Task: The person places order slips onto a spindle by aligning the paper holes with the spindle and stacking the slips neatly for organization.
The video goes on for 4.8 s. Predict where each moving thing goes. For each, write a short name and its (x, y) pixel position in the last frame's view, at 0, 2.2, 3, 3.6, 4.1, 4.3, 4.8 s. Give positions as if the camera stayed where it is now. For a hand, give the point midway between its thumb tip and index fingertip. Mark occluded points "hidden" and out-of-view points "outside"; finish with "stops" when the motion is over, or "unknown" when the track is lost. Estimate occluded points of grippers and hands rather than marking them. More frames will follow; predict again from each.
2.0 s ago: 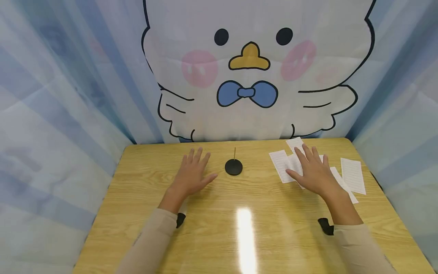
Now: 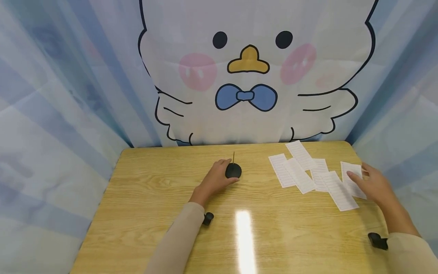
white paper order slip: (353, 180) (352, 177) (355, 161) (341, 152) (321, 148) (312, 147) (286, 148)
left hand: (236, 168) (234, 169) (234, 167) (229, 161) (227, 152) (229, 150) (236, 143)
right hand: (356, 166) (362, 186) (367, 168) (353, 158) (332, 153) (324, 152) (300, 151)

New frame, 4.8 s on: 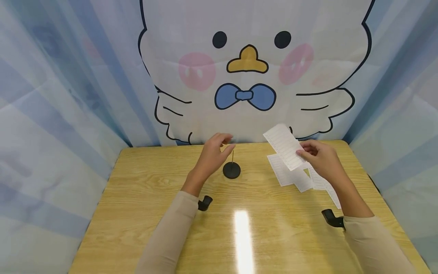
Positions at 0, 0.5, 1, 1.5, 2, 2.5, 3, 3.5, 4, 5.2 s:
white paper order slip: (285, 147) (268, 147) (258, 150) (253, 150) (253, 150) (252, 151) (253, 153) (251, 156) (251, 163) (247, 177)
left hand: (236, 142) (240, 137) (239, 139) (235, 141) (234, 144) (234, 146) (234, 147) (234, 149) (234, 153) (233, 163)
right hand: (298, 150) (280, 149) (270, 151) (265, 150) (264, 148) (264, 149) (264, 151) (262, 155) (261, 163) (256, 179)

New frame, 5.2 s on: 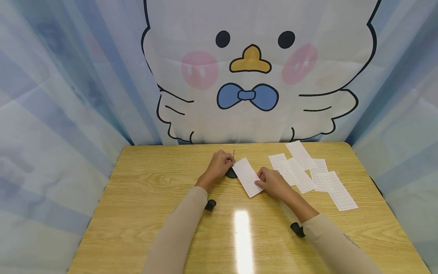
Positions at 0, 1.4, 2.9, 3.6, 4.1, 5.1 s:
white paper order slip: (340, 191) hidden (337, 191) (338, 191) (337, 186) (334, 175)
right hand: (258, 179) (305, 169) (345, 193) (345, 195) unknown

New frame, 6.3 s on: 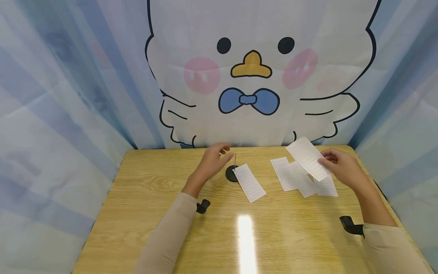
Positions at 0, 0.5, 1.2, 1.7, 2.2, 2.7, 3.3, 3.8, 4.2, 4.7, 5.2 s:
white paper order slip: (309, 159) (296, 154) (276, 152) (268, 152) (259, 156) (255, 158) (254, 160) (255, 160) (255, 162) (254, 167) (251, 175)
left hand: (234, 150) (246, 145) (255, 143) (248, 144) (241, 146) (238, 149) (237, 150) (238, 151) (238, 152) (238, 156) (237, 161)
right hand: (318, 158) (305, 152) (285, 150) (277, 151) (268, 154) (264, 157) (264, 158) (264, 159) (263, 161) (263, 167) (259, 176)

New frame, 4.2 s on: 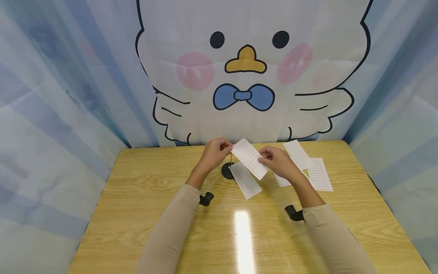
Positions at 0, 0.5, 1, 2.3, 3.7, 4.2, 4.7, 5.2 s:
white paper order slip: (250, 159) (249, 164) (247, 172) (245, 179) stops
left hand: (233, 149) (233, 153) (233, 159) (232, 163) (231, 168) stops
right hand: (259, 157) (259, 163) (255, 172) (254, 181) (316, 169) (325, 180) (325, 184) (330, 181)

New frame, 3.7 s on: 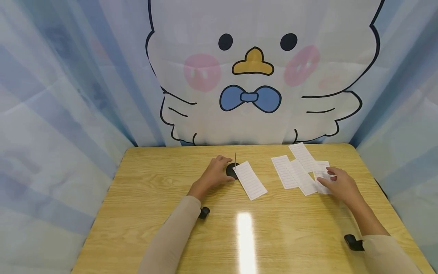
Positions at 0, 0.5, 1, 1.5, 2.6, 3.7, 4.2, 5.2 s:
white paper order slip: (322, 176) (324, 177) (324, 177) (327, 177) (332, 177) (338, 169) (333, 160) (309, 154)
left hand: (235, 169) (235, 169) (235, 170) (235, 170) (235, 170) (235, 170) (232, 164) (241, 144)
right hand: (321, 172) (330, 183) (331, 187) (335, 184) (342, 182) (348, 174) (342, 165) (317, 157)

